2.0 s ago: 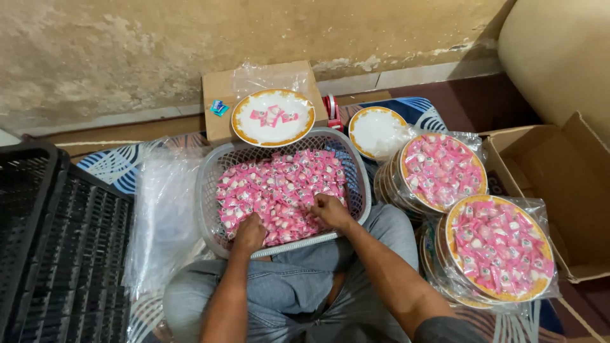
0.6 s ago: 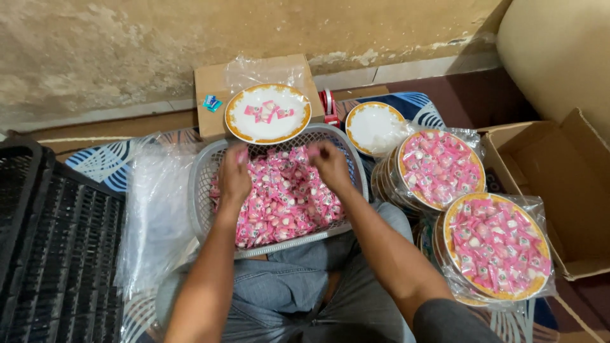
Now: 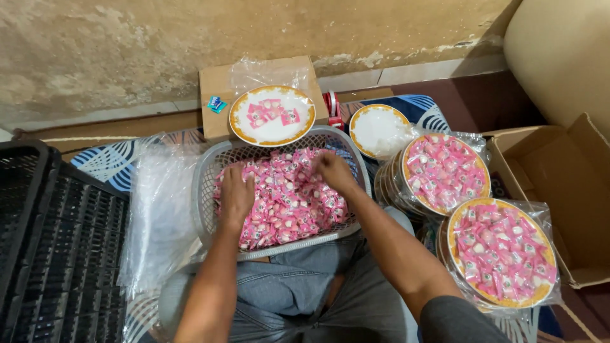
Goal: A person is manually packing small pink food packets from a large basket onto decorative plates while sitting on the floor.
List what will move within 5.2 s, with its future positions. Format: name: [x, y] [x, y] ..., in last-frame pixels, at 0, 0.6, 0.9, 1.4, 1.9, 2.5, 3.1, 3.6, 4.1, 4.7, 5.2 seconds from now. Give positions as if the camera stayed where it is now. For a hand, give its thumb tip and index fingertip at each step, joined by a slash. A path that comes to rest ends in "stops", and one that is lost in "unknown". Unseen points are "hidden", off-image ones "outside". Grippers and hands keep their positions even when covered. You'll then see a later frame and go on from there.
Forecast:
small bunch of pink packets: hidden hidden hidden [248, 215] [246, 146] [264, 130] [264, 130] [264, 130] [264, 130] hidden hidden
small bunch of pink packets: hidden hidden [311, 205] [316, 195] [308, 143] [282, 128] [282, 128] [282, 128] [282, 128] hidden hidden
small bunch of pink packets: hidden hidden hidden hidden hidden hidden hidden [245, 213] [243, 211] [258, 123] hidden
small bunch of pink packets: hidden hidden hidden hidden hidden hidden hidden [317, 199] [322, 197] [297, 116] hidden
left hand: [252, 178]/[245, 165] [256, 229]/[259, 228] [254, 225]/[258, 218] [250, 215]/[249, 207] [242, 150]/[240, 147] [260, 220]/[253, 210] [259, 219]/[259, 219] [256, 210]/[254, 211] [247, 210]/[245, 205] [256, 135]/[256, 114] [248, 196]/[249, 195]
right hand: [310, 167]/[311, 166] [314, 215]/[308, 211] [313, 210]/[311, 207] [311, 201]/[317, 199] [305, 146]/[306, 144] [321, 198]/[323, 192] [316, 212]/[306, 205] [322, 197]/[323, 192] [320, 200]/[321, 191] [296, 119]/[301, 113] [322, 184]/[321, 183]

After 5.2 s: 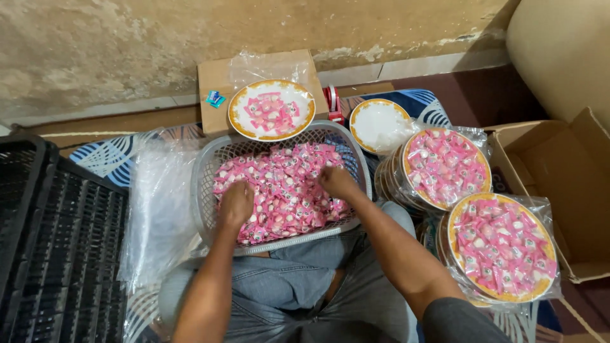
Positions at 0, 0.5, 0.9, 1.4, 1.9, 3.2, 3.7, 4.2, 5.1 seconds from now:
small bunch of pink packets: hidden hidden hidden hidden hidden hidden hidden [253, 210] [253, 124]
small bunch of pink packets: hidden hidden hidden hidden hidden hidden hidden [325, 191] [290, 111]
left hand: [248, 191]/[248, 190] [260, 230]/[265, 225] [250, 207]/[249, 198] [248, 202]/[243, 191] [245, 201]/[229, 195] [262, 225]/[251, 208] [259, 222]/[256, 217] [258, 214]/[254, 206] [247, 132]/[256, 121]
right hand: [322, 179]/[321, 178] [313, 223]/[306, 219] [317, 200]/[313, 188] [321, 192]/[324, 181] [329, 175]/[321, 174] [320, 221]/[321, 198] [324, 211]/[318, 206] [325, 192]/[324, 190] [290, 113]/[289, 107]

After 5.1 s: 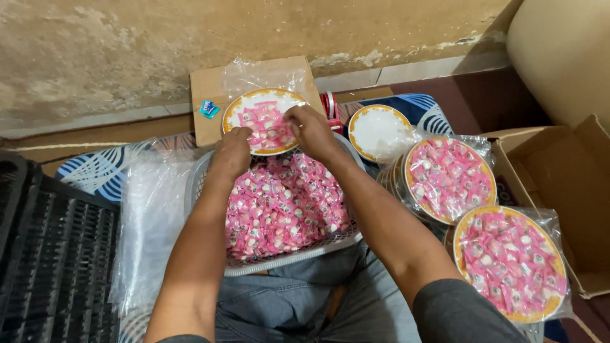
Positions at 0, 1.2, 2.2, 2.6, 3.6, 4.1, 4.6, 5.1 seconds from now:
small bunch of pink packets: hidden hidden [263, 226] [248, 203] hidden hidden hidden hidden
small bunch of pink packets: hidden hidden [320, 206] [317, 187] hidden hidden hidden hidden
small bunch of pink packets: hidden hidden hidden hidden hidden hidden [249, 219] [237, 182]
small bunch of pink packets: hidden hidden hidden hidden hidden hidden [318, 195] [313, 164]
left hand: [243, 145]/[253, 132] [270, 235]/[260, 218] [263, 231]/[265, 224] [253, 206]/[250, 202] [272, 242]/[267, 229] [261, 238]/[264, 228] [244, 215]/[250, 204] [239, 188]/[239, 177]
right hand: [288, 126]/[286, 120] [315, 222]/[316, 209] [321, 210]/[318, 202] [317, 196]/[315, 190] [316, 232]/[311, 214] [315, 223]/[311, 210] [322, 189]/[318, 189] [315, 164]/[317, 163]

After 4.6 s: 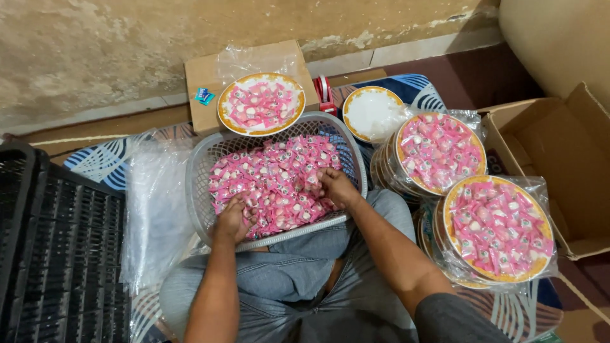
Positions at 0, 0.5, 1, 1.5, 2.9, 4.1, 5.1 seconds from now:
small bunch of pink packets: [248, 206] [234, 168] [238, 128] hidden hidden hidden hidden
small bunch of pink packets: [314, 180] [306, 149] [280, 119] hidden hidden hidden hidden
left hand: [243, 202]/[248, 192] [236, 174]/[236, 163] [240, 132]/[240, 124] [275, 224]/[273, 217] [242, 200]/[237, 188] [279, 223]/[269, 216] [282, 232]/[272, 233]
right hand: [317, 174]/[314, 174] [309, 149]/[311, 147] [284, 123]/[284, 118] [310, 214]/[307, 210] [318, 182]/[316, 173] [306, 217]/[303, 202] [314, 192]/[309, 191]

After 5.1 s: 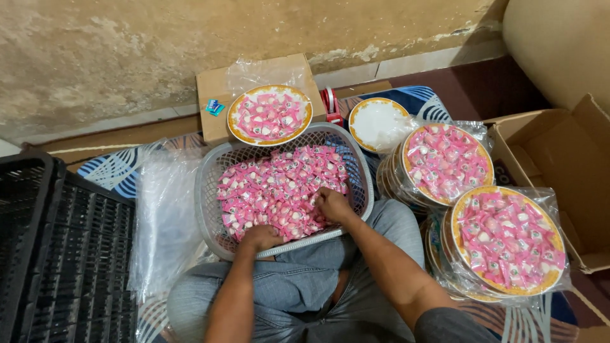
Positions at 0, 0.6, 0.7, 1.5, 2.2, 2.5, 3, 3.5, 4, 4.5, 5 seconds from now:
small bunch of pink packets: hidden [244, 211] [235, 198] hidden hidden hidden hidden hidden hidden hidden hidden
small bunch of pink packets: [315, 199] [317, 186] [318, 183] hidden hidden hidden hidden hidden hidden hidden hidden
small bunch of pink packets: hidden hidden hidden hidden hidden hidden hidden hidden [246, 212] [234, 140] hidden
small bunch of pink packets: hidden hidden hidden hidden hidden hidden hidden hidden [321, 189] [286, 131] hidden
left hand: [285, 241]/[275, 242] [246, 206]/[245, 202] [237, 192]/[233, 192] [255, 134]/[255, 132] [261, 138]/[263, 137] [253, 142]/[251, 138] [267, 242]/[265, 231] [258, 228]/[259, 218] [251, 215]/[248, 208] [238, 143]/[235, 133] [237, 181]/[231, 182]
right hand: [317, 201]/[312, 200] [319, 184]/[316, 186] [321, 180]/[319, 181] [280, 138]/[275, 129] [277, 136]/[279, 134] [294, 148]/[297, 144] [308, 224]/[304, 218] [311, 209]/[308, 205] [313, 192]/[313, 184] [287, 137]/[283, 130] [311, 160]/[314, 159]

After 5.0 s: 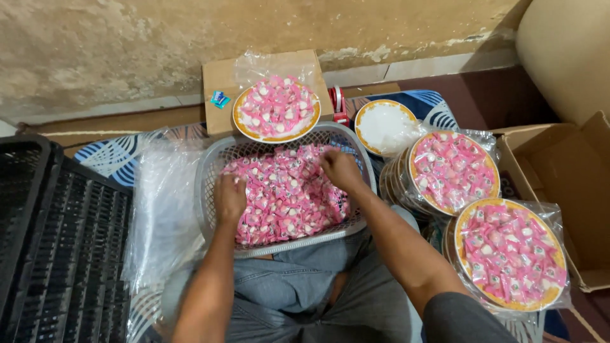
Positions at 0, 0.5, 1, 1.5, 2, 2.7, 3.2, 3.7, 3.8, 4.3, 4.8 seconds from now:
small bunch of pink packets: hidden hidden hidden [326, 200] [321, 171] hidden hidden hidden hidden hidden hidden
small bunch of pink packets: hidden hidden hidden hidden hidden hidden hidden hidden hidden [258, 209] [246, 173]
small bunch of pink packets: hidden hidden hidden hidden hidden hidden hidden [334, 190] [333, 188] [334, 186] [336, 161]
left hand: [244, 180]/[238, 180] [266, 233]/[269, 224] [268, 234]/[261, 226] [260, 230]/[258, 223] [240, 180]/[238, 175] [247, 193]/[240, 191] [266, 231]/[269, 224] [258, 219]/[263, 211] [260, 217]/[263, 212] [260, 208]/[261, 206] [249, 173]/[249, 173]
right hand: [321, 163]/[323, 162] [326, 221]/[322, 219] [326, 215]/[324, 211] [326, 208]/[323, 202] [319, 171]/[319, 168] [334, 173]/[334, 172] [324, 222]/[323, 220] [332, 203]/[329, 192] [336, 192]/[329, 183] [338, 185]/[335, 180] [331, 161]/[333, 164]

